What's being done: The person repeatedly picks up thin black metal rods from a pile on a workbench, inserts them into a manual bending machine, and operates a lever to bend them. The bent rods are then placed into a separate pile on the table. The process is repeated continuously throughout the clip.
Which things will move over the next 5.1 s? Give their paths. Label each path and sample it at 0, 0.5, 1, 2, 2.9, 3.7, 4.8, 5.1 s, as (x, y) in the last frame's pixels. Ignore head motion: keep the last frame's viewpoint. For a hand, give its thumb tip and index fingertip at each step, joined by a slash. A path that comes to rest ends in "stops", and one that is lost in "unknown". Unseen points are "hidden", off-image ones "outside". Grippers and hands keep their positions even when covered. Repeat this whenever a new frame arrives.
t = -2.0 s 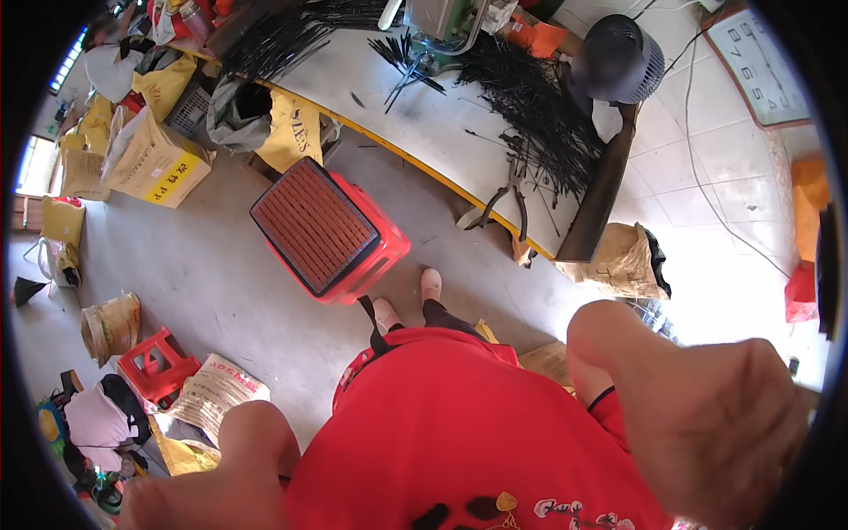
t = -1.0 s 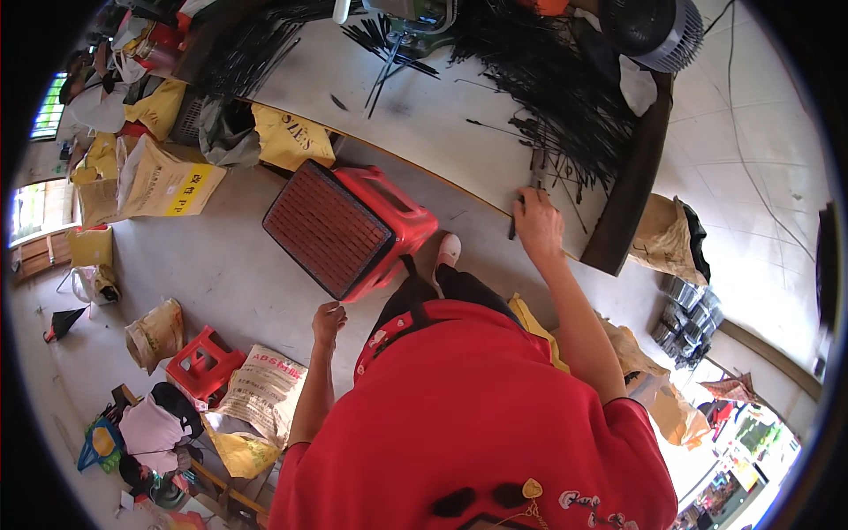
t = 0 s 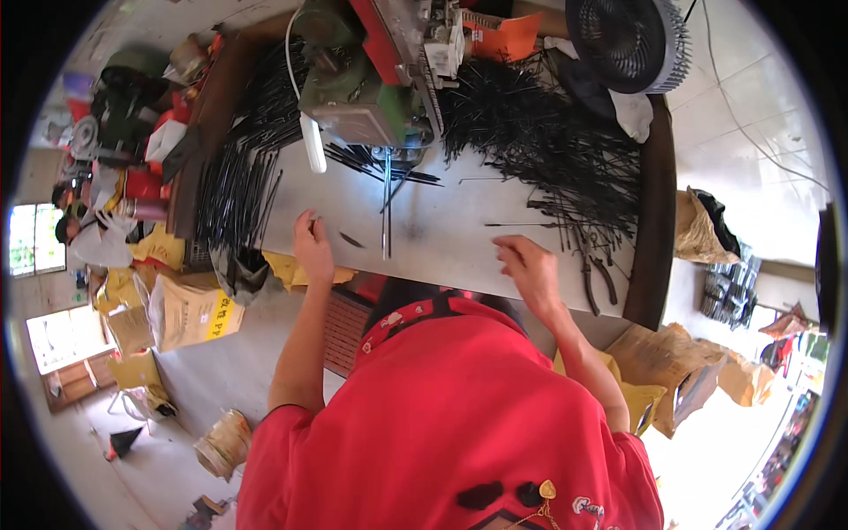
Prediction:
long hinged black rod assembly: (387, 205) (387, 205) (387, 205) (387, 205) (380, 207) (369, 195) (375, 193) (359, 193)
short black metal rod: (395, 193) (395, 193) (417, 188) (407, 197) (392, 238) (400, 178) (397, 174) (406, 170)
left hand: (319, 223)/(313, 213) (323, 209)/(317, 195) (332, 223)/(329, 209) (374, 173)/(380, 162) (376, 201)/(375, 202) (385, 152)/(392, 140) stops
right hand: (503, 249)/(499, 241) (406, 195)/(418, 193) (429, 203)/(440, 204) (406, 198)/(411, 197) (389, 228)/(388, 237) (399, 162)/(398, 163) (396, 161)/(394, 162) (400, 159)/(404, 166)

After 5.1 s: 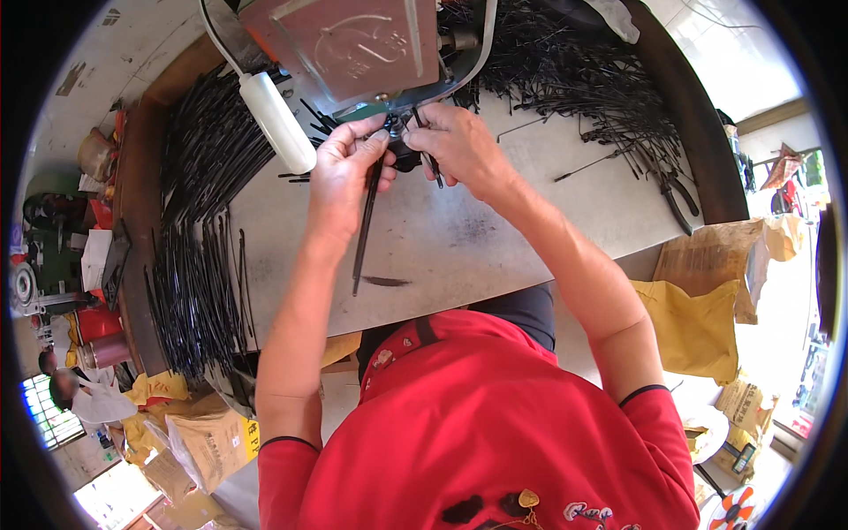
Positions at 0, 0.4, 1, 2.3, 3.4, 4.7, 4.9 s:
long hinged black rod assembly: (368, 212) (366, 208) (407, 235) (349, 137) (348, 134) (368, 217) (366, 223)
short black metal rod: (429, 148) (432, 149) (419, 159) (449, 118) (442, 118) (402, 242) (401, 247)
thin black wire rod with tip: (586, 166) (586, 166) (586, 166) (586, 166) (586, 166) (522, 151) (459, 173)
left hand: (386, 135)/(386, 123) (383, 136)/(379, 129) (402, 217)/(403, 184) (353, 132)/(345, 131) (352, 131)/(344, 129) (317, 152)/(323, 160) (319, 157)/(322, 161)
right hand: (412, 137)/(418, 148) (411, 131)/(413, 144) (402, 169)/(405, 159) (459, 111)/(447, 106) (454, 110)/(442, 108) (541, 161)/(533, 152) (461, 181)/(463, 169)

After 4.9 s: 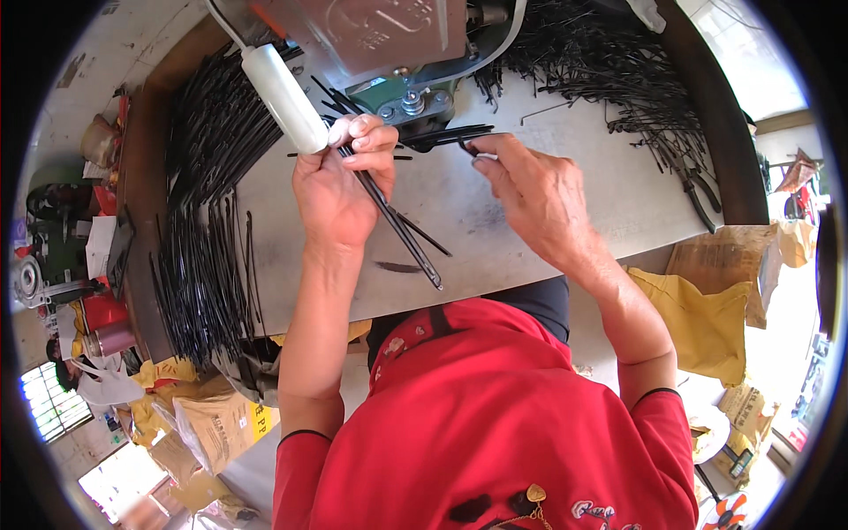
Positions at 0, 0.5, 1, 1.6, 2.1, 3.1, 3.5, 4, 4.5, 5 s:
long hinged black rod assembly: (382, 205) (399, 192) (400, 188) (396, 188) (397, 189) (444, 185) (444, 184) (399, 216) (236, 265) hidden
short black metal rod: (419, 232) (382, 234) (384, 233) (378, 230) (379, 238) (427, 221) (423, 221) (375, 246) hidden hidden
thin black wire rod with tip: (482, 155) (475, 217) (471, 209) (472, 197) (485, 196) (488, 188) (482, 197) (433, 216) hidden hidden
short black metal rod: hidden hidden hidden hidden hidden hidden hidden hidden (339, 161) (372, 186)
thin hooked wire: (543, 110) (543, 110) (543, 110) (543, 110) (543, 110) (543, 110) (543, 110) (543, 110) (538, 118) (528, 153)
short black metal rod: hidden hidden hidden hidden hidden hidden hidden hidden (373, 157) (406, 173)
left hand: (332, 135)/(335, 140) (405, 107)/(402, 101) (404, 105)/(403, 99) (405, 104)/(401, 97) (405, 102)/(403, 103) (418, 108)/(402, 117) (413, 109)/(396, 120) (380, 129)/(360, 130) (221, 221)/(206, 204) (360, 190)/(358, 173)
right hand: (485, 164)/(487, 151) (432, 117)/(430, 129) (427, 106)/(422, 119) (427, 105)/(419, 116) (419, 101)/(420, 114) (437, 112)/(421, 118) (433, 111)/(418, 122) (418, 143)/(404, 150) (569, 120)/(565, 116) (546, 135)/(539, 135)

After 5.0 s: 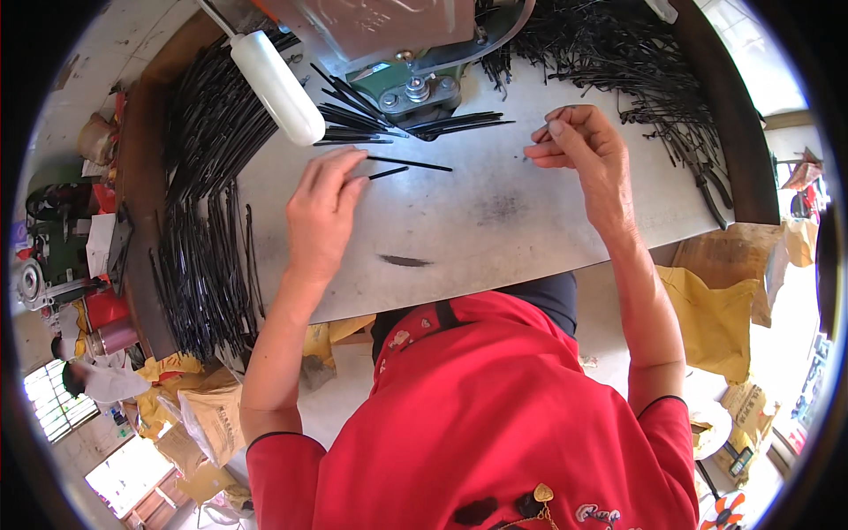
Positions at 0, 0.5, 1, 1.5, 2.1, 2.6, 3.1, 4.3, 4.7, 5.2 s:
short black metal rod: (375, 176) (369, 176) (388, 138) (400, 120) (398, 121) (400, 126) (402, 124) (395, 113) (399, 118) (406, 125)
thin hooked wire: (538, 143) (548, 182) (460, 130) (431, 101) hidden hidden hidden hidden hidden hidden
left hand: (362, 182)/(359, 164) (359, 189)/(356, 183) (380, 124)/(378, 104) (403, 103)/(403, 87) (401, 101)/(405, 84) (401, 106)/(405, 89) (404, 109)/(404, 88) (400, 104)/(402, 88) (401, 105)/(403, 89) (406, 111)/(403, 90)
right hand: (556, 125)/(548, 124) (579, 186)/(577, 178) (471, 137)/(471, 122) (445, 116)/(448, 107) (446, 114)/(445, 103) (442, 118)/(440, 101) stops

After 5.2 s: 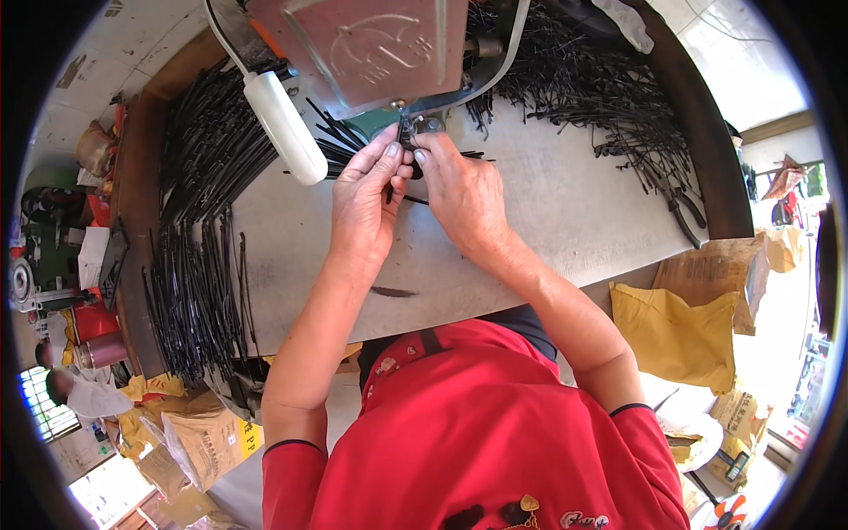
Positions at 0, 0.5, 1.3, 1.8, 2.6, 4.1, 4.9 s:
short black metal rod: (395, 162) (389, 154) (391, 159) (402, 138) (506, 236) (441, 164) (434, 166)
long hinged black rod assembly: hidden hidden hidden hidden (258, 126) (391, 211) (388, 209)
left hand: (397, 150)/(394, 129) (392, 146)/(394, 132) (393, 149)/(397, 132) (401, 149)/(402, 142) (260, 128)/(262, 113) (404, 143)/(398, 124) (395, 142)/(393, 127)
right hand: (427, 159)/(428, 146) (425, 152)/(428, 146) (423, 155)/(425, 146) (438, 157)/(431, 151) (507, 227)/(502, 172) (433, 148)/(426, 152) (425, 149)/(417, 151)

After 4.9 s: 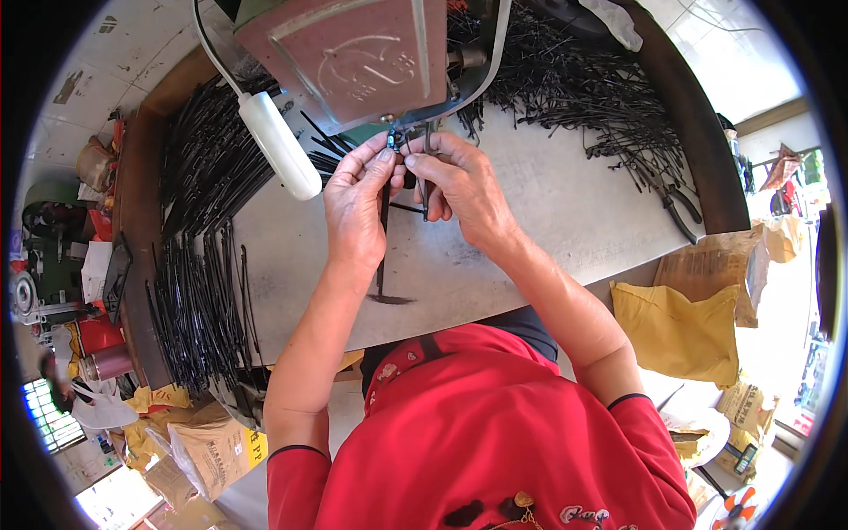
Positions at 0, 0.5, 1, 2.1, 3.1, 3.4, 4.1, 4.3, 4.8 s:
short black metal rod: (427, 175) (423, 176) (428, 171) (454, 137) (450, 136) (450, 135) (419, 133) (359, 246) (377, 270)
long hinged black rod assembly: (384, 219) (389, 220) (405, 228) (351, 152) (352, 155) (354, 155) (392, 139) (337, 204) (373, 229)
left hand: (388, 153)/(386, 139) (391, 153)/(390, 141) (400, 172)/(395, 169) (341, 151)/(342, 146) (346, 157)/(347, 157) (351, 152)/(351, 153) (316, 149)/(324, 144) (294, 150)/(308, 149) (350, 163)/(355, 160)
right hand: (417, 159)/(410, 161) (414, 162)/(413, 164) (410, 154)/(413, 163) (469, 125)/(454, 131) (466, 126)/(453, 131) (464, 122)/(451, 127) (491, 130)/(478, 136) (606, 153)/(598, 142) (592, 155)/(586, 139)

